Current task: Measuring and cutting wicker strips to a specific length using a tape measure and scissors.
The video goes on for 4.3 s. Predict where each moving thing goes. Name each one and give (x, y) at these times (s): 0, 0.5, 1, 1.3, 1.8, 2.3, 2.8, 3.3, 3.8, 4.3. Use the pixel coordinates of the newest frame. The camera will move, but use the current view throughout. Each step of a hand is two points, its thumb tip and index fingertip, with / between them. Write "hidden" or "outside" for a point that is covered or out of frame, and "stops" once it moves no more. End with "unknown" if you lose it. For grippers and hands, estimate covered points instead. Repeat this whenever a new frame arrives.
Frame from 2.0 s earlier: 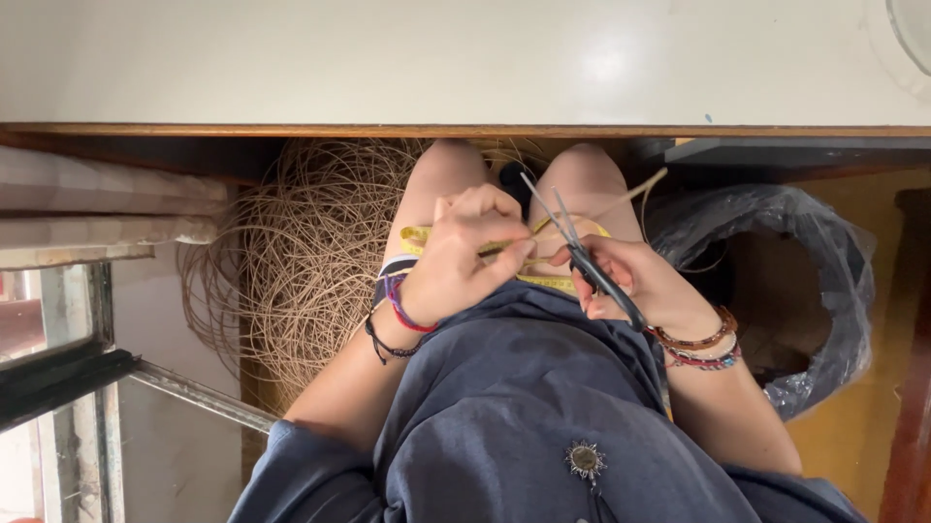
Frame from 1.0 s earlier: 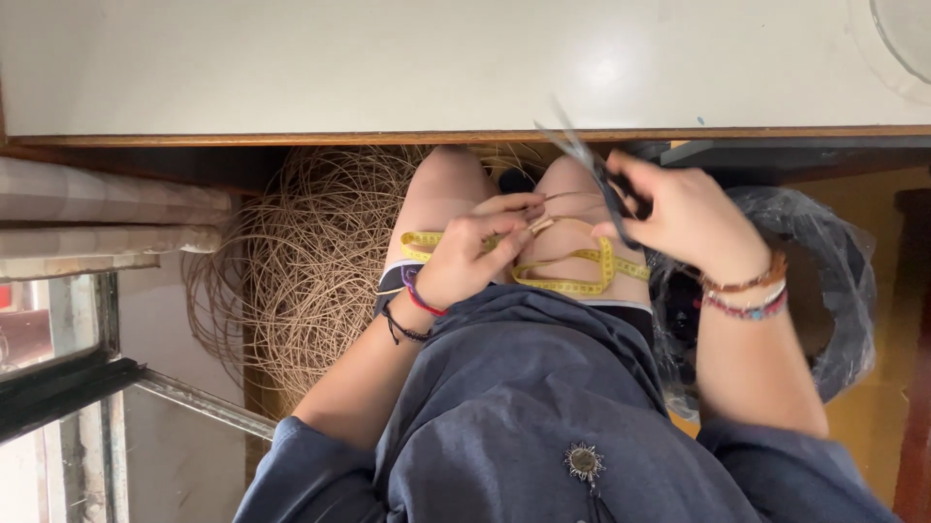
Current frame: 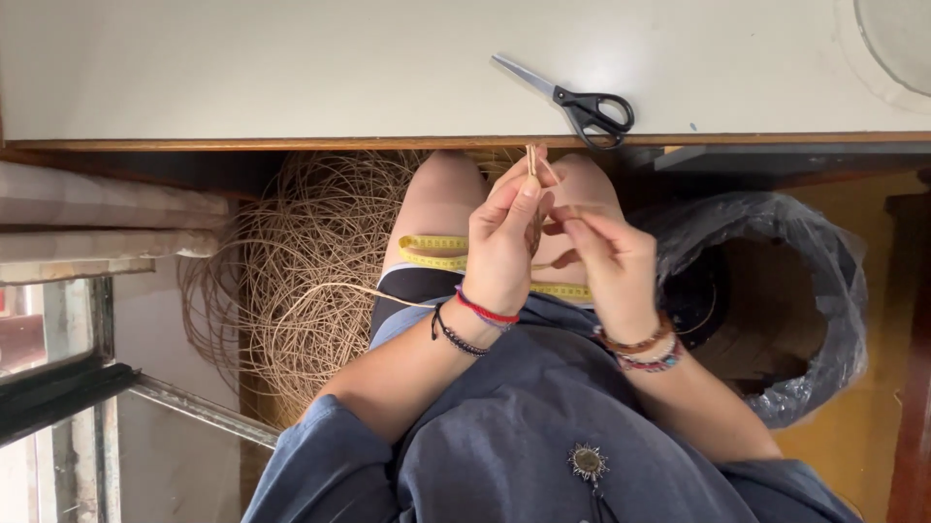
bunch of wicker strips: (532, 189) (546, 200) (482, 219) (556, 267) (520, 219) (556, 261) (551, 269) (527, 225) (526, 225) (553, 264)
left hand: (535, 182)/(563, 182) (537, 190)/(564, 193) (393, 171)/(417, 152) (609, 314)/(614, 245) (424, 213)/(424, 222) (530, 264)/(552, 254) (594, 299)/(597, 255) (402, 232)/(416, 237) (448, 246)/(476, 227) (555, 275)/(585, 251)
right hand: (565, 219)/(552, 215) (543, 230)/(534, 225) (641, 255)/(635, 280) (589, 280)/(592, 289) (718, 249)/(702, 230) (657, 262)/(644, 252) (619, 275)/(612, 271) (718, 256)/(708, 249) (705, 252)/(697, 233) (620, 266)/(615, 258)

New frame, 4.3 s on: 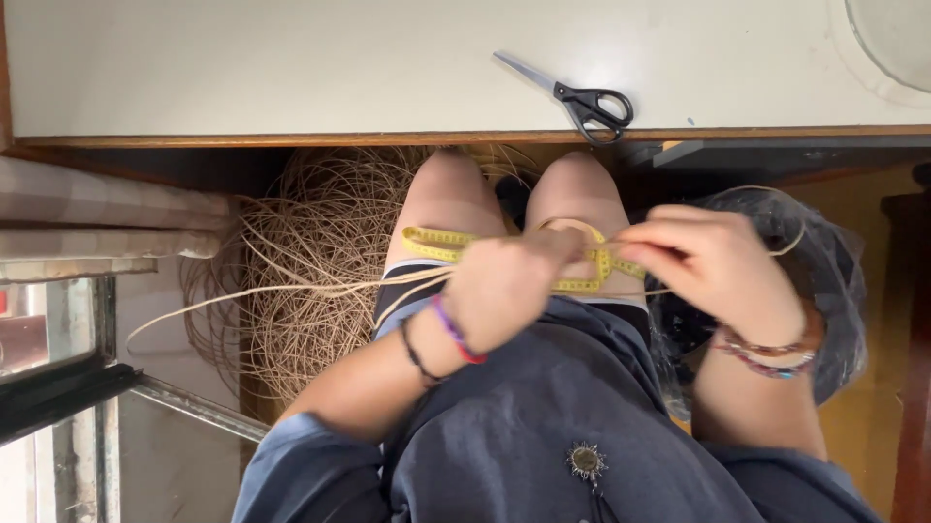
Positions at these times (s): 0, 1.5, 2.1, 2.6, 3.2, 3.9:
black-handled scissors: (569, 94) (569, 94) (569, 94) (569, 94) (559, 101) (573, 225)
bunch of wicker strips: (553, 253) (522, 219) (542, 243) (521, 247) (495, 214) (500, 208)
left hand: (555, 263)/(584, 239) (498, 267)/(495, 235) (514, 247)/(519, 246) (588, 283)/(588, 204) (501, 212)/(513, 225) (509, 213)/(514, 204)
right hand: (619, 253)/(613, 247) (670, 232)/(663, 220) (621, 249)/(618, 250) (577, 255)/(587, 258) (587, 149)/(581, 91) (575, 266)/(565, 262)

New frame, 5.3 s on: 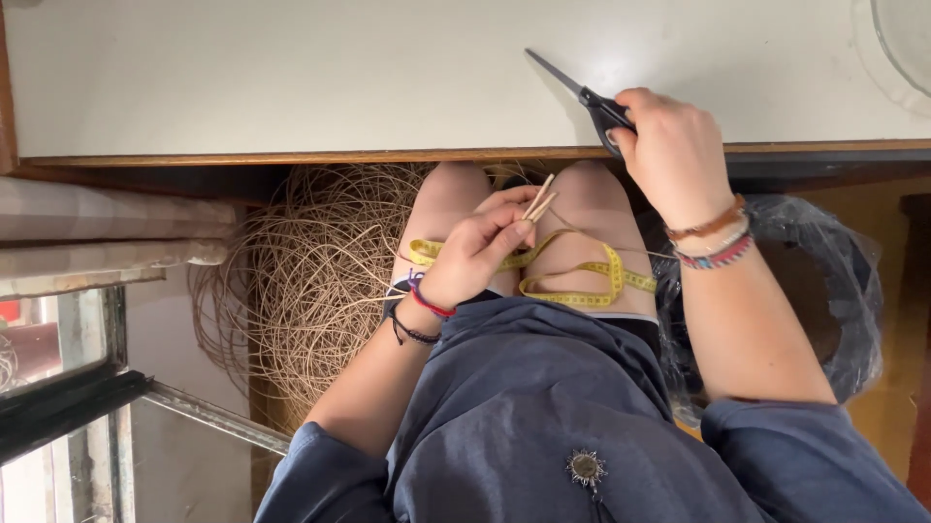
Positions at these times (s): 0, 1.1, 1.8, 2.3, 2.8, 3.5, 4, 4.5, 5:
bunch of wicker strips: (524, 221) (547, 214) (569, 240) (546, 218) (508, 225) (550, 241) (551, 289) (539, 235) (552, 281)
left hand: (524, 224)/(534, 243) (547, 213)/(560, 216) (570, 249)/(582, 260) (546, 219)/(562, 217) (438, 194)/(464, 199) (467, 257)/(515, 229) (602, 322)/(605, 255) (436, 239)/(426, 246) (579, 290)/(601, 267)
right hand: (614, 131)/(620, 100) (551, 231)/(555, 228) (575, 228)/(564, 194) (562, 242)/(558, 211) (612, 257)/(608, 272) (701, 271)/(670, 241) (614, 295)/(605, 293) (723, 261)/(718, 283) (623, 284)/(606, 282)

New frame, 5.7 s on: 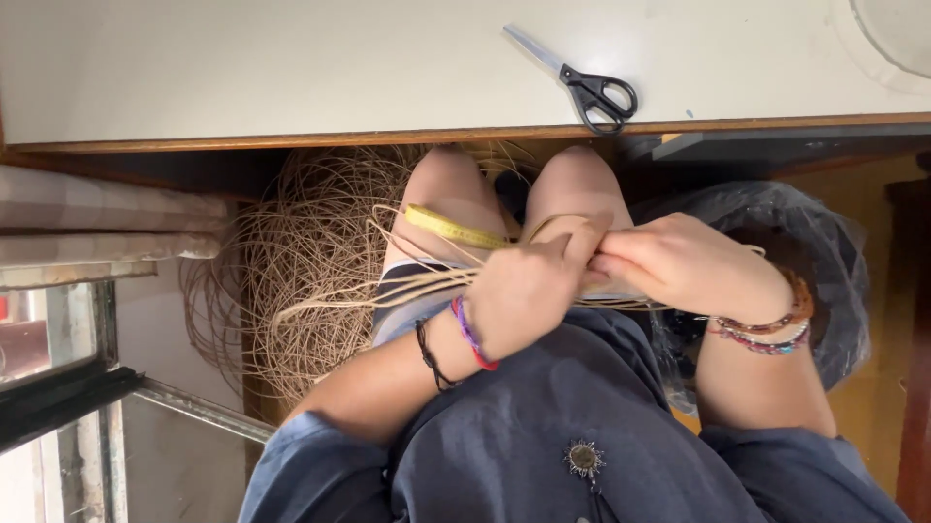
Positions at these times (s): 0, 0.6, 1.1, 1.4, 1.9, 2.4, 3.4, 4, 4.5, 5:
black-handled scissors: (575, 78) (575, 78) (575, 78) (575, 78) (575, 78) (575, 78) (575, 78) (575, 78) (575, 78) (579, 115)
bunch of wicker strips: (531, 263) (524, 235) (518, 224) (524, 255) (504, 228) (507, 235) (495, 222) (515, 245) (502, 235) (481, 203)
left hand: (604, 277)/(605, 216) (507, 258)/(474, 216) (439, 244)/(457, 233) (563, 273)/(509, 236) (446, 241)/(432, 239) (480, 256)/(498, 240) (419, 241)/(407, 241) (520, 256)/(502, 258) (538, 230)/(530, 221) (490, 209)/(494, 209)
right hand: (600, 266)/(606, 272) (665, 249)/(662, 258) (692, 220)/(674, 213) (617, 264)/(607, 258) (665, 234)/(661, 246) (642, 240)/(626, 225) (631, 232)/(640, 241) (598, 242)/(582, 233) (572, 154)/(572, 150) (613, 148)/(604, 107)

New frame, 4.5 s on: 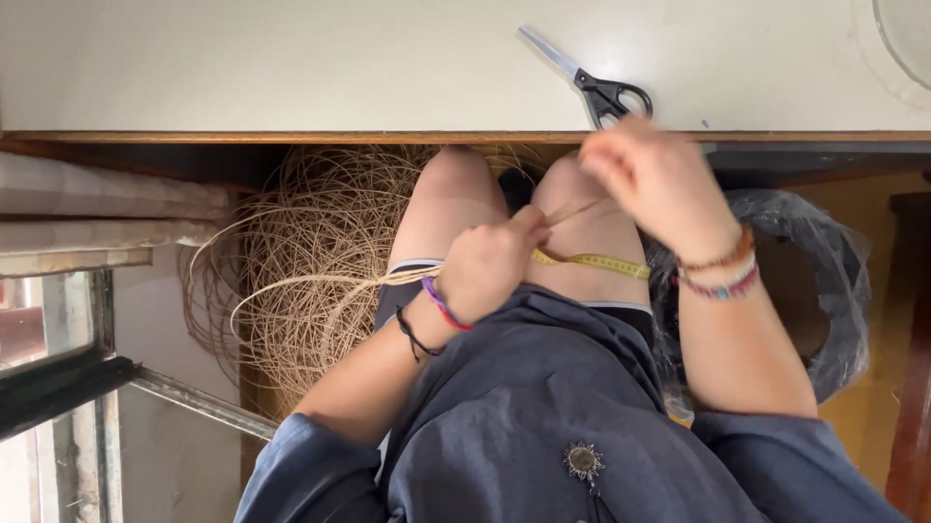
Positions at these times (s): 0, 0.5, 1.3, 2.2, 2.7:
black-handled scissors: (588, 83) (593, 119) (584, 244) (607, 146) (595, 80)
bunch of wicker strips: (509, 240) (490, 207) (516, 238) (511, 210) (519, 209)
left hand: (546, 236)/(538, 226) (498, 214)/(502, 213) (536, 238)/(539, 247) (522, 208)/(528, 233) (521, 212)/(530, 240)
right hand: (585, 161)/(585, 156) (625, 155)/(619, 113) (571, 284)/(573, 278) (603, 223)/(618, 166) (593, 159)/(574, 144)

